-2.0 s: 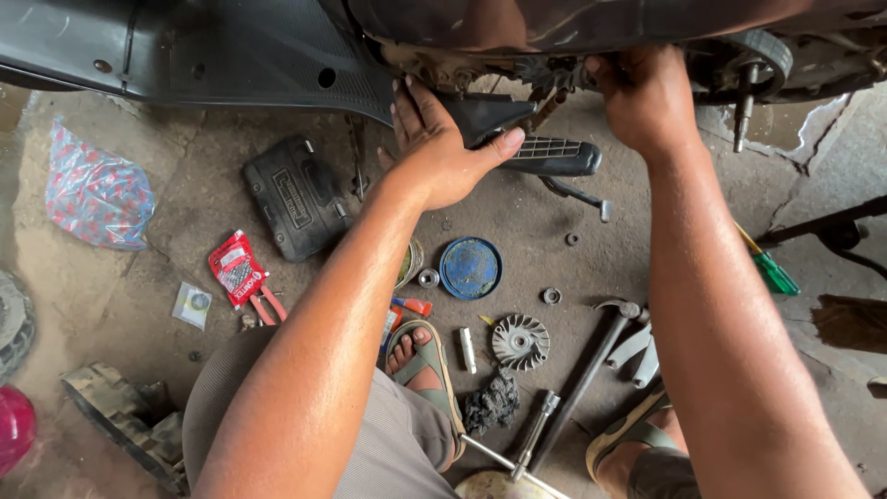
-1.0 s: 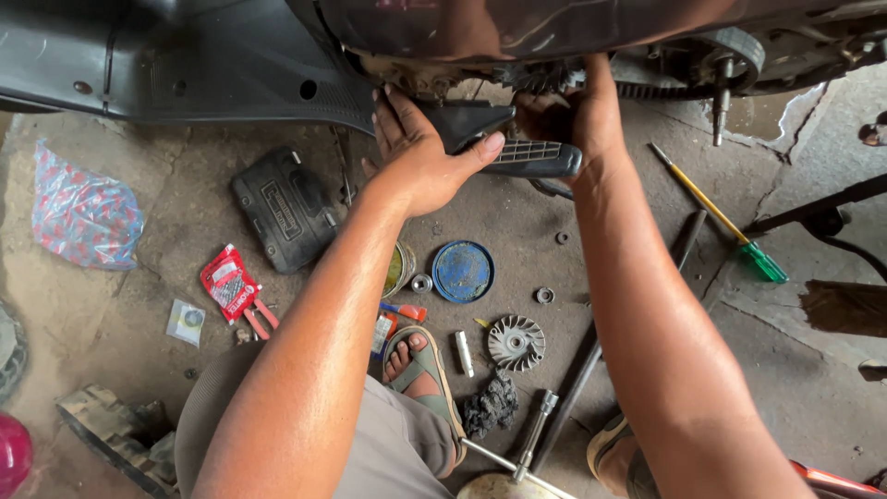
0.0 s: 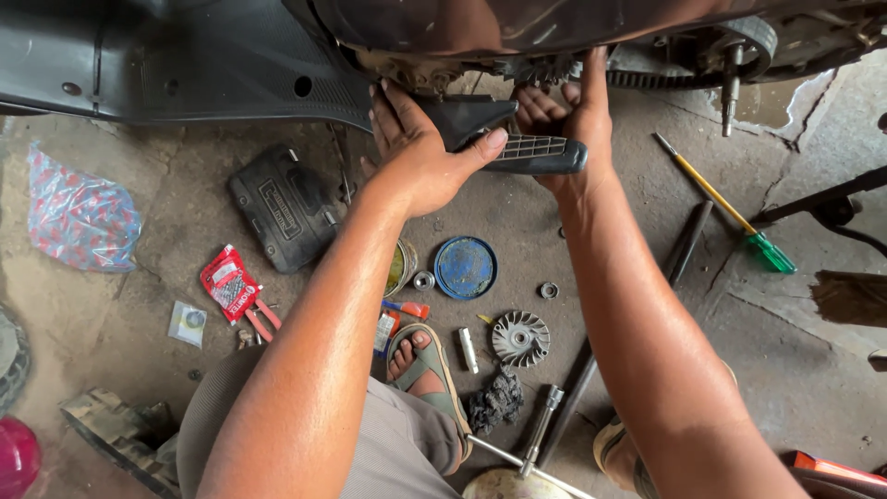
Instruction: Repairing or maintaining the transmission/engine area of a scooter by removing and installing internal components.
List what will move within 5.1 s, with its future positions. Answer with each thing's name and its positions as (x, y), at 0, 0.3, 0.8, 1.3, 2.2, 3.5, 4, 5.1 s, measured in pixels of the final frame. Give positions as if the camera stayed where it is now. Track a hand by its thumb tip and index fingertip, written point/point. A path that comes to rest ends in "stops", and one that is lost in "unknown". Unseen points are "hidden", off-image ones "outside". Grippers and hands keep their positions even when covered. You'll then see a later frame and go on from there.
left hand: (502, 141)/(381, 84) (504, 143)/(383, 86) (505, 145)/(384, 85) (501, 146)/(382, 87) (501, 146)/(382, 89) (501, 148)/(380, 90) (495, 156)/(381, 103) (454, 261)/(422, 213)
right hand: (599, 56)/(564, 78) (563, 63)/(550, 87) (561, 53)/(554, 76) (556, 60)/(545, 90) (568, 57)/(572, 46) (579, 61)/(586, 50) (586, 73)/(592, 60) (606, 416)/(617, 404)

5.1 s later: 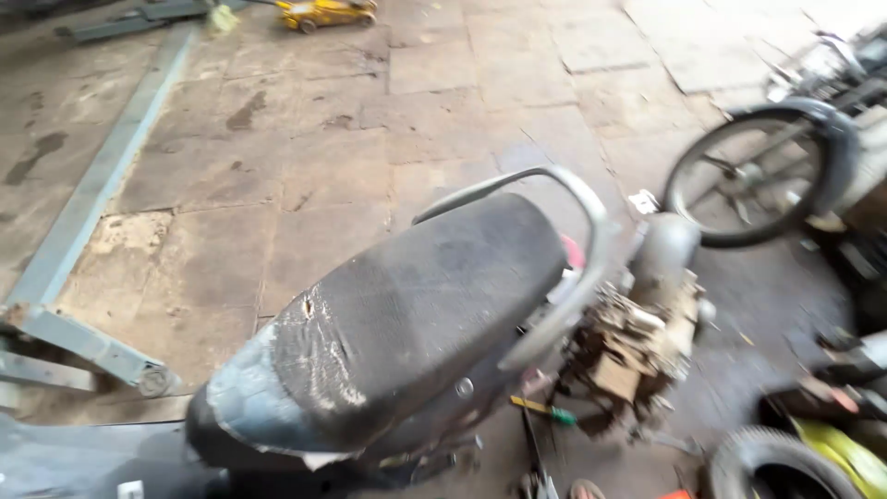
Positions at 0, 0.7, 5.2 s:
left hand: (467, 490)/(429, 476) outside/(406, 491) unknown
right hand: outside/(632, 489) (741, 492)/(746, 493) (718, 227)/(740, 179)

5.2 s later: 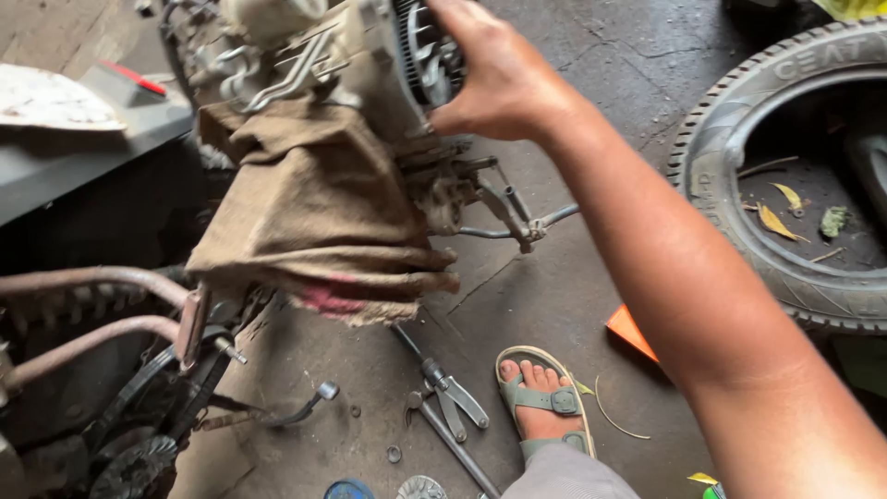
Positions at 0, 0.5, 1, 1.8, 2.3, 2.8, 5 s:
right hand: (430, 116)/outside (460, 146)/(436, 33) outside/(223, 485) (57, 491)/(56, 471) (67, 485)/(62, 471) (72, 480)/(67, 466) outside

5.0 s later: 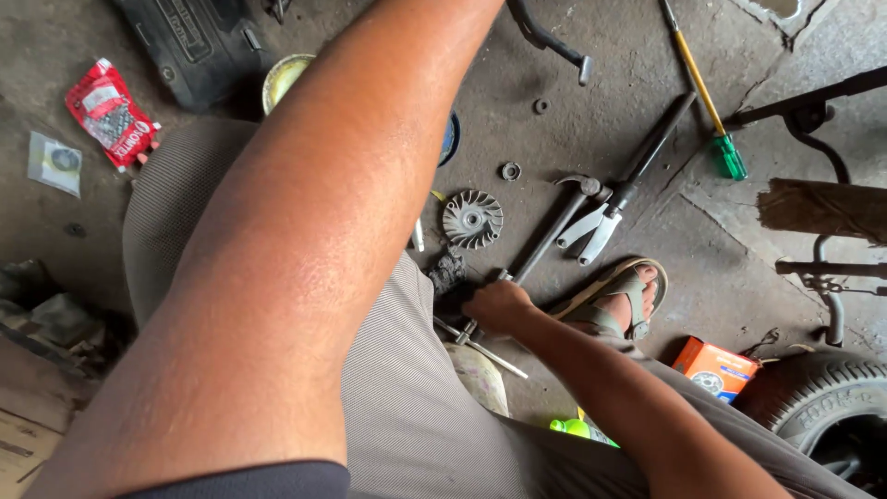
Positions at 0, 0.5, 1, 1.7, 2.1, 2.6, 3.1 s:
Y-shaped pulley holder tool with silver jaws and black handle: (621, 191) (613, 212) (605, 155) (589, 43) outside hidden hidden
right hand: (485, 321)/(480, 314) (634, 208)/(626, 194) (601, 244)/(591, 215) (554, 53)/(558, 83) outside outside outside

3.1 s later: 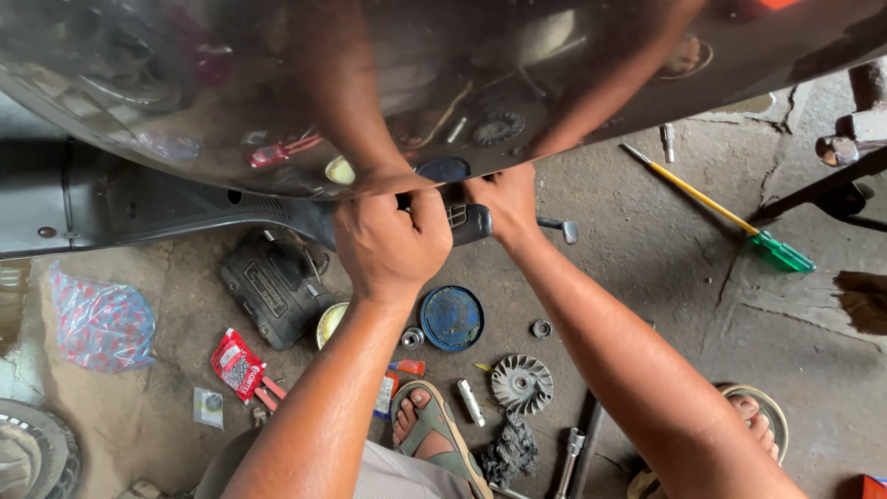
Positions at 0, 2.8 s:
left hand: (418, 180)/(427, 189) (288, 203)/(247, 118)
right hand: (452, 165)/(458, 159) outside

